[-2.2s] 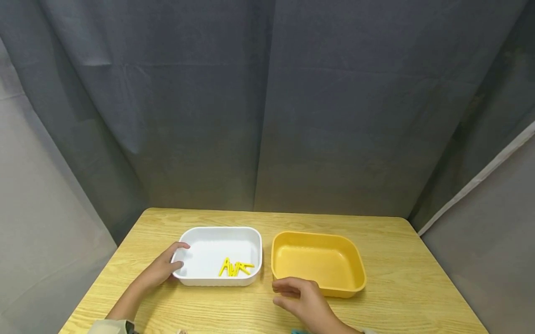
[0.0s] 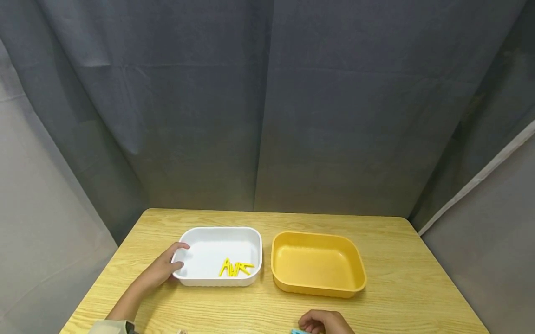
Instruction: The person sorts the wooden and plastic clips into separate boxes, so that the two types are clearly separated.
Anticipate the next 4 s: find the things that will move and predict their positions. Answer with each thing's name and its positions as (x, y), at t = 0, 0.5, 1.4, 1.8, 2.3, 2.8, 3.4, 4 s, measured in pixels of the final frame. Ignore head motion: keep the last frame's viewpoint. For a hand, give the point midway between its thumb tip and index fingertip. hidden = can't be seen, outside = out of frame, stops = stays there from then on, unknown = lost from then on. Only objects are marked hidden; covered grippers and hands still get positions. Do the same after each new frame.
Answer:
light blue plastic clip: (298, 331) (298, 331) (295, 320) (288, 310) (280, 298) (270, 284) (256, 272) (246, 264)
right hand: (307, 327) (308, 326) (301, 311) (294, 300) (288, 288) (278, 276) (266, 264) (255, 257)

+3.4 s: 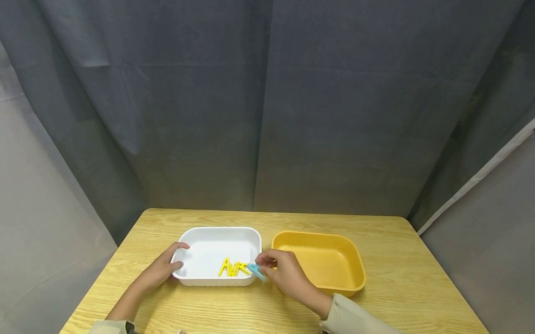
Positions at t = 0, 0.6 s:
light blue plastic clip: (256, 272) (245, 264)
right hand: (266, 264) (255, 257)

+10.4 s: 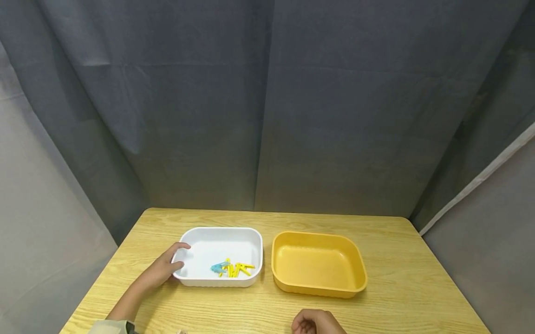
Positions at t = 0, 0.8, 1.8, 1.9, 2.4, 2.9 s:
light blue plastic clip: hidden (289, 327) (272, 307) (270, 302) (260, 289) (252, 274)
right hand: (301, 328) (293, 314) (273, 288) (271, 285) (262, 273) (256, 261)

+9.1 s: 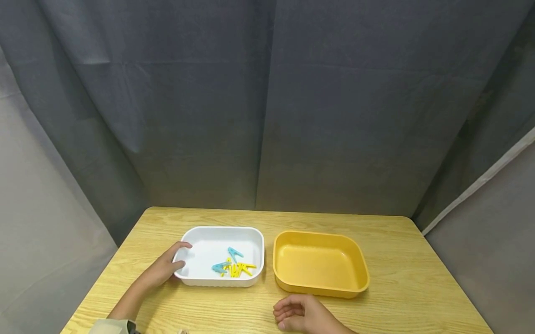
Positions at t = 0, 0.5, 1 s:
right hand: (284, 312) (293, 328) outside

